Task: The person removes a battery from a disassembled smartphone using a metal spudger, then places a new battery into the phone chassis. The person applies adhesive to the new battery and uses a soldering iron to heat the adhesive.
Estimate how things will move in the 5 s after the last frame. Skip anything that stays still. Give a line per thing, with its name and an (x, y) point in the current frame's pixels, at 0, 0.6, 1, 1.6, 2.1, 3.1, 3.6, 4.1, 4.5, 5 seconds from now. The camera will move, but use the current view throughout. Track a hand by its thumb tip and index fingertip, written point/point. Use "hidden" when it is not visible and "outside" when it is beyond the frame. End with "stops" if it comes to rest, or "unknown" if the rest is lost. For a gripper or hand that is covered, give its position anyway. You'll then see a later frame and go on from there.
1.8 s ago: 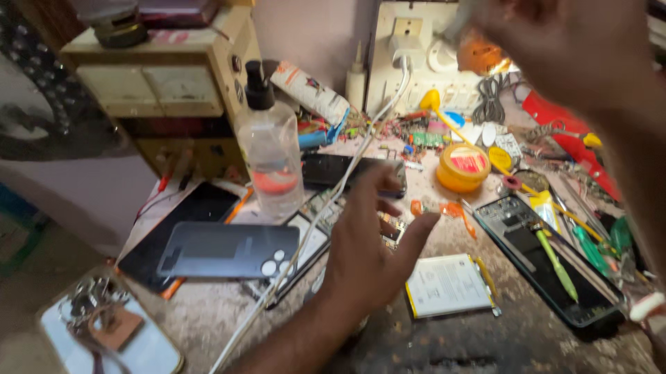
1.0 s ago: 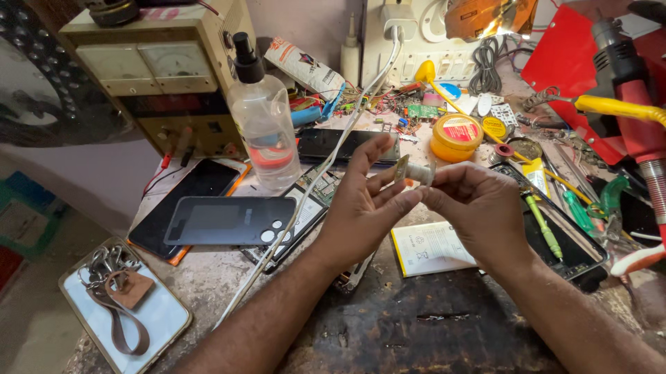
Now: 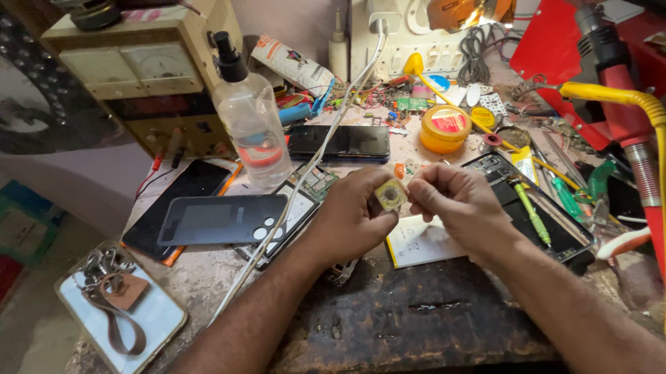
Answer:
small yellowish solder spool: (390, 193) (381, 188) (395, 197) (404, 220) (391, 240) (397, 270) (390, 279) (362, 284) (376, 300) (379, 291)
yellow soldering iron: (585, 91) (585, 91) (583, 90) (626, 114) (617, 121) (520, 250) (467, 269) (455, 274) (456, 260) (485, 261)
left hand: (394, 213)/(392, 190) (388, 203)/(389, 187) (404, 210)/(397, 202) (393, 239)/(388, 228) (379, 255)/(376, 245) (414, 295)/(411, 283) (412, 309)/(388, 264) (407, 295)/(386, 253) (402, 305)/(394, 287) (377, 302)/(385, 286)
right hand: (412, 185)/(411, 194) (439, 176)/(433, 188) (571, 85)/(585, 82) (615, 101)/(634, 115) (614, 109)/(636, 121) (504, 267)/(510, 256) (434, 290)/(463, 286) (420, 288)/(446, 282) (425, 279)/(444, 274) (456, 272)/(467, 241)

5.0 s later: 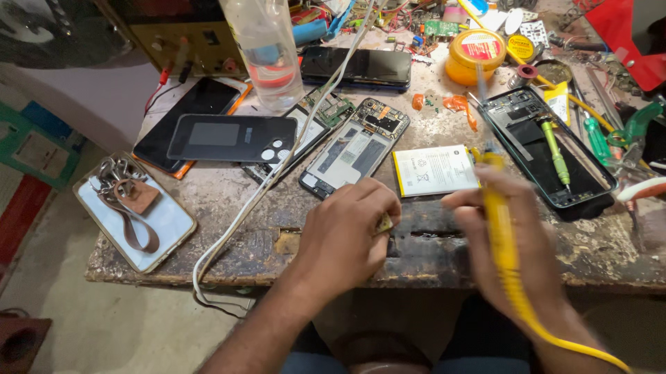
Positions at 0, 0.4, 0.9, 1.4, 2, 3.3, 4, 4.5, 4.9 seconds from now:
yellow soldering iron: (495, 189) (637, 201) (562, 163) (554, 143) (545, 141) (537, 130) (542, 143) stops
left hand: (380, 233)/(389, 219) (380, 229)/(389, 219) (382, 213)/(392, 212) (383, 215)/(393, 208) (381, 213)/(393, 209) (381, 214)/(393, 208) (378, 227)/(383, 225) (387, 229)/(392, 216) (387, 229)/(391, 213)
right hand: (463, 209)/(479, 180) outside/(622, 200) (617, 143)/(575, 154) (592, 120)/(560, 140) (581, 118)/(547, 138) (561, 98)/(538, 135) (567, 122)/(547, 143) (574, 113)/(549, 134) (571, 118)/(547, 131)

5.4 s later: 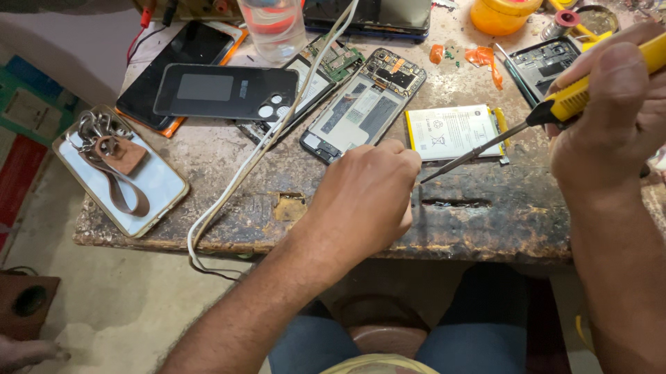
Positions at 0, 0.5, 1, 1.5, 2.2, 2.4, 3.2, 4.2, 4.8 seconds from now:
small yellowish solder spool: hidden hidden hidden hidden hidden hidden (387, 207) (395, 198) (404, 187)
yellow soldering iron: (574, 100) (570, 98) (567, 98) (575, 95) (567, 99) (566, 99) outside outside (602, 104)
left hand: (393, 199)/(398, 179) (392, 196)/(397, 181) (386, 193)/(392, 184) (394, 194)/(400, 182) (393, 195)/(399, 186) (391, 195)/(397, 186) (383, 209)/(392, 192) (392, 196)/(398, 189) (389, 195)/(399, 186)
right hand: (617, 69)/(578, 92) (604, 58)/(574, 97) (601, 66)/(574, 101) (619, 59)/(577, 96) (605, 63)/(578, 100) (605, 59)/(572, 98) outside outside (651, 65)/(601, 112)

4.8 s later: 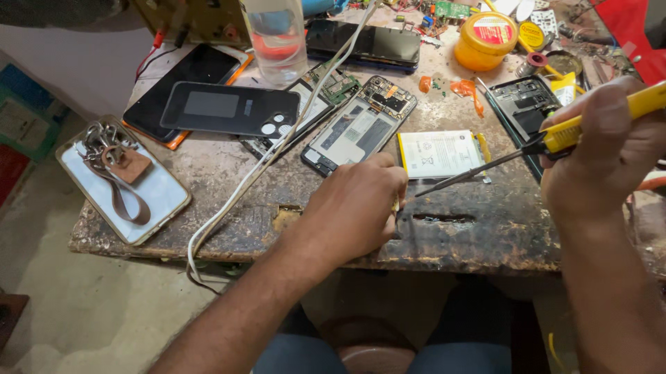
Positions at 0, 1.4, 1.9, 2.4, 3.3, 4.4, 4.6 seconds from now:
small yellowish solder spool: (395, 205) hidden (393, 214) (387, 220) (394, 215) (385, 217) (382, 209)
yellow soldering iron: (570, 133) (542, 152) (544, 148) (541, 147) (541, 147) (507, 183) (547, 133)
left hand: (381, 212)/(390, 203) (397, 208)/(393, 197) (379, 220)/(383, 207) (380, 224)/(381, 212) (384, 219)/(383, 206) (421, 224)/(411, 228) (418, 211)/(406, 213)
right hand: (609, 101)/(570, 141) (568, 127)/(558, 145) (570, 119)/(560, 141) (563, 111)/(546, 134) (568, 111)/(552, 139) (454, 218)/(477, 210) (486, 175)/(516, 156)

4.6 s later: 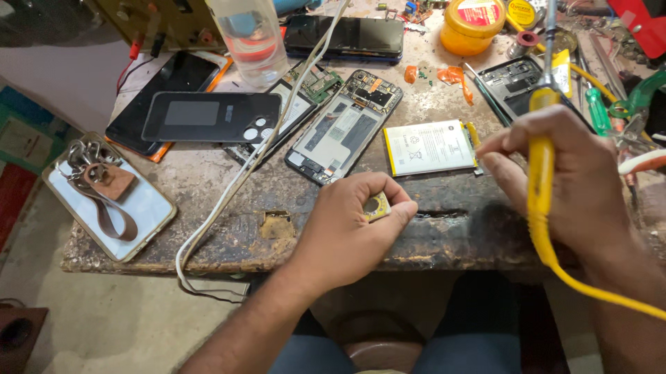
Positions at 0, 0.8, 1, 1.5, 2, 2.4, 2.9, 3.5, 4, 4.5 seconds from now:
small yellowish solder spool: (375, 207) (385, 209) (388, 211) (391, 220) (395, 228) (397, 235) (391, 230) (397, 229) (402, 228) (408, 226)
yellow soldering iron: (542, 116) (487, 115) (484, 124) (503, 197) (476, 193) outside outside outside (492, 172) (478, 172)
white phone battery with yellow edges: (431, 146) (429, 149) (424, 154) (416, 166) (406, 162) stops
left hand: (411, 207)/(399, 209) (412, 204)/(402, 200) (414, 206)/(404, 201) (434, 253)/(433, 240) (421, 244)/(424, 224) (417, 228)/(415, 218) (404, 219)/(399, 211) (409, 223)/(406, 212) (418, 221)/(412, 212) (424, 218)/(417, 211)
right hand: (481, 164)/(511, 143) (450, 177)/(467, 127) (435, 197)/(467, 139) (483, 224)/(480, 206) (458, 221)/(454, 202) outside (651, 2)/outside outside (448, 217)/(471, 193) (450, 210)/(465, 194)

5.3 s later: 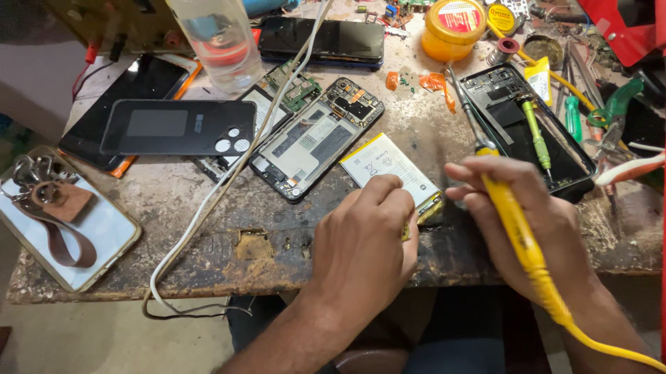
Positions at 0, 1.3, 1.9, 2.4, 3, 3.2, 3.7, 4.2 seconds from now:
yellow soldering iron: (494, 179) (618, 181) (608, 192) (603, 188) (596, 181) (596, 177) (609, 174) (596, 174)
left hand: (411, 217)/(404, 209) (414, 240)/(413, 231) (407, 235)/(408, 229) stops
right hand: (472, 192)/(475, 162) (594, 164)/(601, 159) (590, 183)/(614, 178) (619, 173)/(599, 177) (607, 162)/(584, 177) (592, 163)/(586, 171) (613, 159)/(581, 175) (601, 163)/(573, 175)

